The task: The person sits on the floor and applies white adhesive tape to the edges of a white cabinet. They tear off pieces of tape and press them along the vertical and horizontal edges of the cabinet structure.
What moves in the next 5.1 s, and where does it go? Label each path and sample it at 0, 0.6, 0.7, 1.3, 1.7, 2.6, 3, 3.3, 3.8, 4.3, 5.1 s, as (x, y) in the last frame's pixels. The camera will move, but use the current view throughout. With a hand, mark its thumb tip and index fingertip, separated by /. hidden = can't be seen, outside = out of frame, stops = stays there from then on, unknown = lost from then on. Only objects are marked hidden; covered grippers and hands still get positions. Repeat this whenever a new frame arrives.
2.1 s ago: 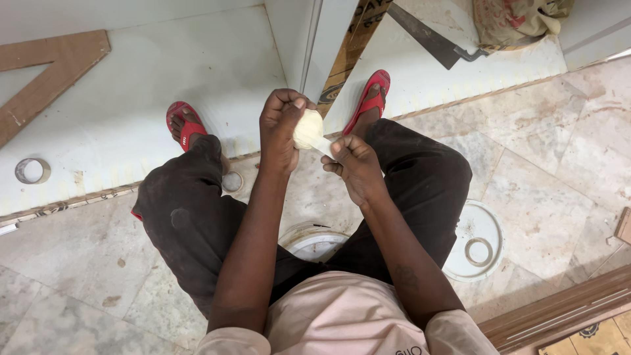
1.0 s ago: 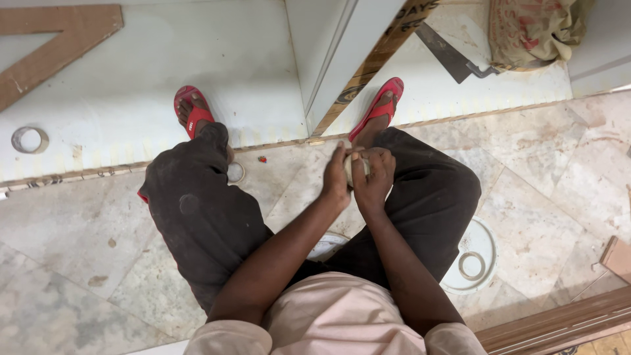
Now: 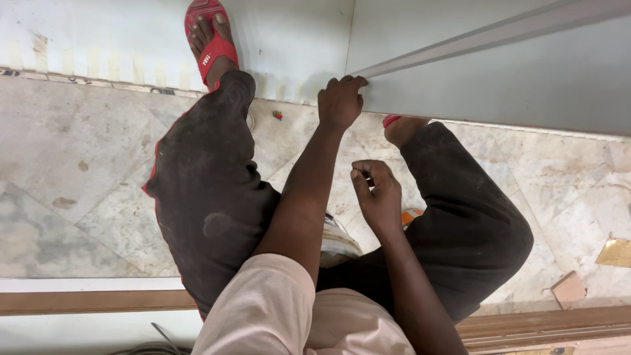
ball of white masking tape: hidden hidden hidden hidden hidden hidden (345, 155) (330, 150) (372, 133) (415, 131) (423, 194)
strip of white masking tape: hidden hidden hidden hidden (369, 121) (349, 105) (352, 118) (407, 97) (448, 124) hidden hidden
left hand: (357, 96)/(363, 82) (349, 96)/(354, 92) (348, 102)/(354, 96) (354, 129)/(353, 128) (370, 135)/(368, 136) (359, 126)/(355, 125) (357, 135)/(353, 128) (341, 127)/(340, 128) (371, 99)/(387, 106) (425, 114)/(432, 88) (449, 126)/(492, 74)
right hand: (354, 174)/(357, 167) (351, 170)/(356, 164) (360, 152)/(363, 148) (371, 126)/(368, 127) (381, 118)/(368, 124) (358, 111)/(346, 116) (354, 106)/(355, 111) (402, 104)/(398, 106) (454, 154)/(436, 158) (414, 163)/(426, 167) (384, 229)/(500, 170)

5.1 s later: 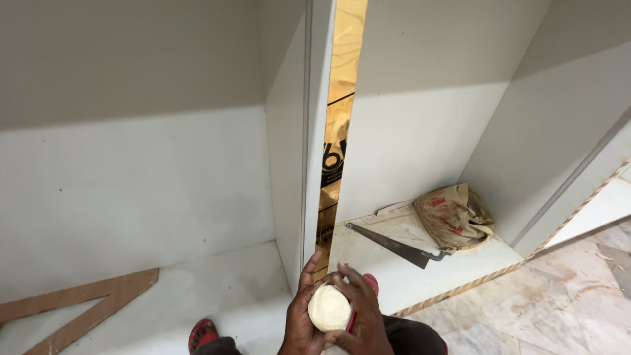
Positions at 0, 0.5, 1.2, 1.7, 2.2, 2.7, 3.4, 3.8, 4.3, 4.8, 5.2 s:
ball of white masking tape: (329, 309) (332, 272) (348, 83) outside outside outside outside outside outside outside outside
left hand: (314, 279)/(320, 258) (310, 248)/(329, 236) (378, 98)/(349, 37) outside outside outside outside outside outside outside outside
right hand: (321, 331)/(337, 278) (341, 265)/(327, 249) outside outside outside outside outside outside outside outside outside

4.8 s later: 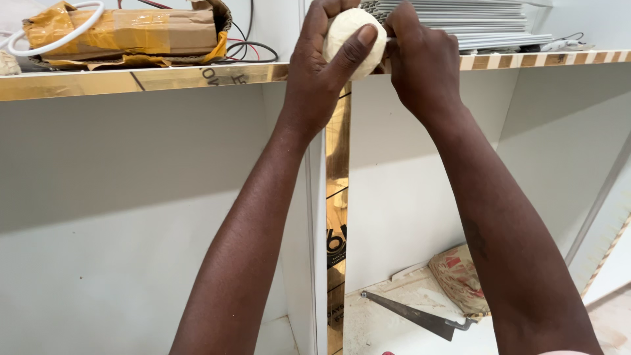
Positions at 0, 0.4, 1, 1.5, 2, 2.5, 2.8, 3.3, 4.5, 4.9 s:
ball of white masking tape: (353, 42) (348, 42) (355, 54) (355, 60) (352, 66) (358, 64) stops
strip of white masking tape: hidden (378, 10) (370, 20) (382, 50) (384, 40) hidden hidden hidden hidden hidden
left hand: (366, 37)/(358, 4) (357, 35)/(351, 7) (387, 70)/outside (379, 58)/(362, 24) (374, 57)/(349, 33) (380, 61)/(362, 23) (391, 75)/(365, 26) (397, 93)/(358, 31) (379, 74)/(370, 36) (378, 75)/(376, 44)
right hand: (386, 37)/(396, 31) (397, 7)/(392, 15) (397, 20)/(389, 19) (370, 72)/(369, 30) (384, 87)/(403, 61) (378, 88)/(374, 90) (384, 90)/(379, 93) (389, 117)/(410, 104) (409, 58)/(418, 64) (399, 42)/(405, 47)

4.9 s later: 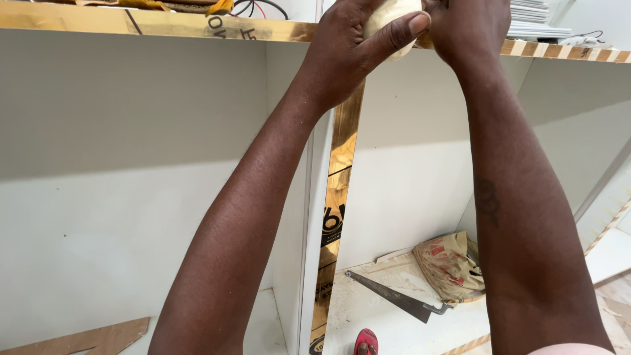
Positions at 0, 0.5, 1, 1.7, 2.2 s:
ball of white masking tape: (394, 22) (396, 18) (398, 23) (393, 26) (387, 38)
left hand: (415, 31)/outside (423, 34)/outside (432, 58)/outside (425, 58)/(398, 8) (412, 40)/(404, 12)
right hand: (434, 1)/(439, 8) outside outside (428, 18)/(436, 20) (372, 76)/(410, 14)

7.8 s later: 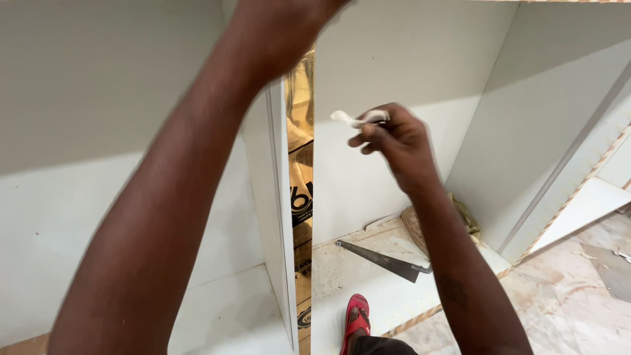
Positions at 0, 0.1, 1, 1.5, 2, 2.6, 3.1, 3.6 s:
ball of white masking tape: hidden (349, 17) (360, 124) (368, 135) (376, 142) (382, 151) (390, 162) (385, 198)
strip of white masking tape: (357, 119) (390, 119) (404, 129) (396, 135) (415, 128) (420, 146) hidden hidden
left hand: outside/(357, 9) (365, 24)/outside (364, 138)/(371, 90) (369, 152)/(382, 104) (380, 155)/(388, 114) (383, 161)/(383, 95) (363, 127)/(395, 132) (388, 149)/(404, 179)
right hand: (366, 128)/(364, 123) (403, 127)/(397, 122) (405, 132)/(396, 133) (414, 127)/(403, 134) (415, 131)/(403, 134) (419, 148)/(403, 111) (359, 178)/(379, 162) (397, 211)/(394, 200)

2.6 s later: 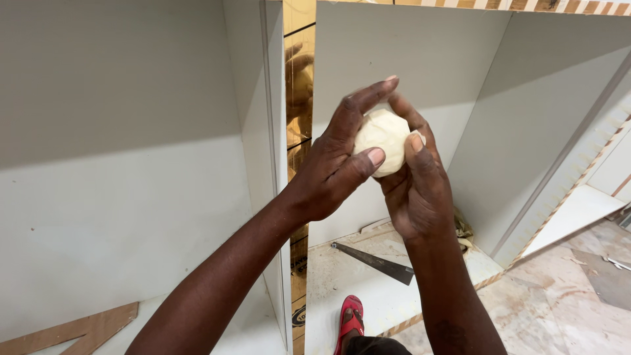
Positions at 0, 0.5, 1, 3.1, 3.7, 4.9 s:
ball of white masking tape: (381, 142) (388, 153) (383, 190) hidden hidden hidden
left hand: (382, 151)/(381, 85) (361, 117)/(393, 123) (386, 140)/(402, 171) (388, 49)/outside (390, 54)/outside (392, 55)/outside
right hand: (417, 138)/(402, 103) (357, 170)/(377, 153) (395, 202)/(392, 192) unknown

